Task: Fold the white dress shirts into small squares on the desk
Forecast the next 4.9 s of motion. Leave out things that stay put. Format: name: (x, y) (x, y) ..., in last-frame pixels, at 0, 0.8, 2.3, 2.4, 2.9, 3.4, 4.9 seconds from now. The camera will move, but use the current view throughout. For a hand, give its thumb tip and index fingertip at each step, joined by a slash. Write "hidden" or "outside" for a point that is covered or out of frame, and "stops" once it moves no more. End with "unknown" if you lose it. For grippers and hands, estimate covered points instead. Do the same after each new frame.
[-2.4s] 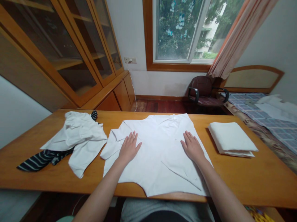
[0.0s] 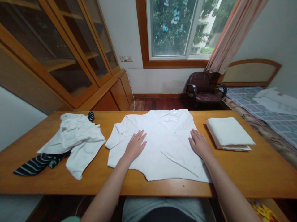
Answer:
white dress shirt: (159, 144) (159, 144) (168, 145) stops
left hand: (145, 141)/(146, 134) (115, 144)/(107, 133) (131, 165)/(133, 156) (131, 165)/(133, 157) (129, 165)/(133, 162) (131, 164)/(135, 160) (149, 121)/(149, 116)
right hand: (190, 138)/(190, 132) (192, 138)/(191, 133) (156, 133)/(154, 131) (153, 129)/(151, 126) (147, 126)/(149, 126) (152, 124)/(152, 121) (146, 176)/(139, 168)

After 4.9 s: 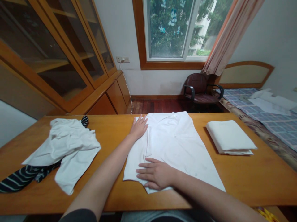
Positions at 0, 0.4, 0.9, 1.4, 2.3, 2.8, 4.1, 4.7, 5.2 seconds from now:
white dress shirt: (167, 150) (167, 149) (167, 150) (166, 150) (155, 156) (162, 154) (160, 153) stops
left hand: (148, 125)/(148, 119) (152, 127)/(151, 121) (146, 124)/(147, 119) (135, 145)/(131, 135) (125, 138)/(131, 127) (159, 149)/(161, 142) (153, 127)/(154, 120) (153, 127)/(154, 120) (149, 174)/(155, 160)
right hand: (146, 187)/(138, 178) (147, 188)/(139, 182) (152, 180)/(145, 175) (189, 152)/(185, 145) (178, 156)/(173, 149) (178, 155)/(174, 149) (158, 175)/(152, 161) (158, 173)/(152, 160) (167, 159)/(159, 151)

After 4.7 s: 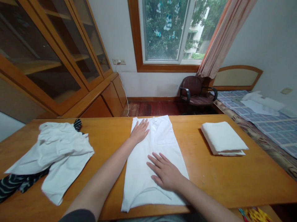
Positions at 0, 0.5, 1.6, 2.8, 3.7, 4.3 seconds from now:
left hand: (148, 130)/(149, 123) (145, 178)/(151, 164) (148, 134)/(148, 127) (153, 125)/(152, 118) (145, 120)/(146, 114) (142, 156)/(144, 144)
right hand: (154, 177)/(147, 164) (162, 162)/(154, 154) (161, 161)/(155, 153) (153, 179)/(145, 169) (153, 178)/(145, 168) (153, 181)/(145, 170)

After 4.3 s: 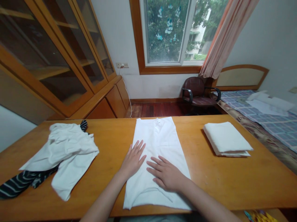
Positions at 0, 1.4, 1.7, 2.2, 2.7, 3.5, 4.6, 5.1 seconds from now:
white dress shirt: (157, 158) (158, 158) (158, 158) (149, 160) (143, 162) (158, 161) (153, 155) (154, 156)
left hand: (145, 156)/(146, 144) (137, 140)/(135, 131) (135, 149)/(129, 139) (126, 148)/(126, 139) (128, 143)/(133, 135) (155, 151)/(158, 146) (144, 152)/(141, 152) (122, 146)/(119, 140)
right hand: (155, 181)/(147, 170) (185, 143)/(183, 137) (180, 150)/(178, 142) (174, 153)/(171, 144) (164, 159)/(160, 149) (171, 147)/(170, 139) (175, 153)/(170, 145) (184, 146)/(187, 146)

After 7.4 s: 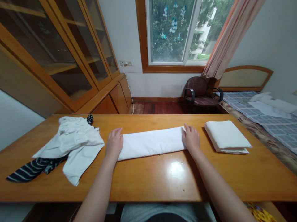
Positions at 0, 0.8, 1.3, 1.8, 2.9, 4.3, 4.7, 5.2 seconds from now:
left hand: (122, 134)/(123, 128) (139, 139)/(137, 132) (124, 138)/(122, 132) (146, 142)/(144, 134) (125, 138)/(126, 133) (122, 146)/(119, 141) (122, 145)/(116, 140) (124, 144)/(113, 136)
right hand: (184, 131)/(185, 125) (174, 136)/(175, 129) (187, 133)/(186, 128) (161, 139)/(161, 131) (190, 137)/(187, 132) (188, 138)/(186, 135) (188, 139)/(186, 135) (185, 140)/(184, 136)

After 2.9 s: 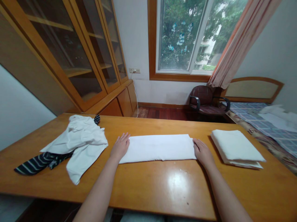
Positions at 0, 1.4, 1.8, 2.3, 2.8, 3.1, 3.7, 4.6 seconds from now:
white dress shirt: (159, 148) (160, 147) (160, 147) (160, 147) (169, 147) stops
left hand: (128, 140)/(130, 135) (126, 148)/(123, 143) (125, 147)/(120, 142) (128, 146)/(117, 137) (156, 144)/(152, 129) (162, 159)/(166, 146) (158, 149)/(164, 142) (160, 143)/(162, 137)
right hand: (195, 145)/(192, 140) (194, 146)/(191, 143) (194, 146)/(191, 143) (190, 147)/(189, 143) (189, 149)/(187, 144) (189, 148)/(187, 144) (179, 153)/(176, 147) (164, 159)/(161, 147)

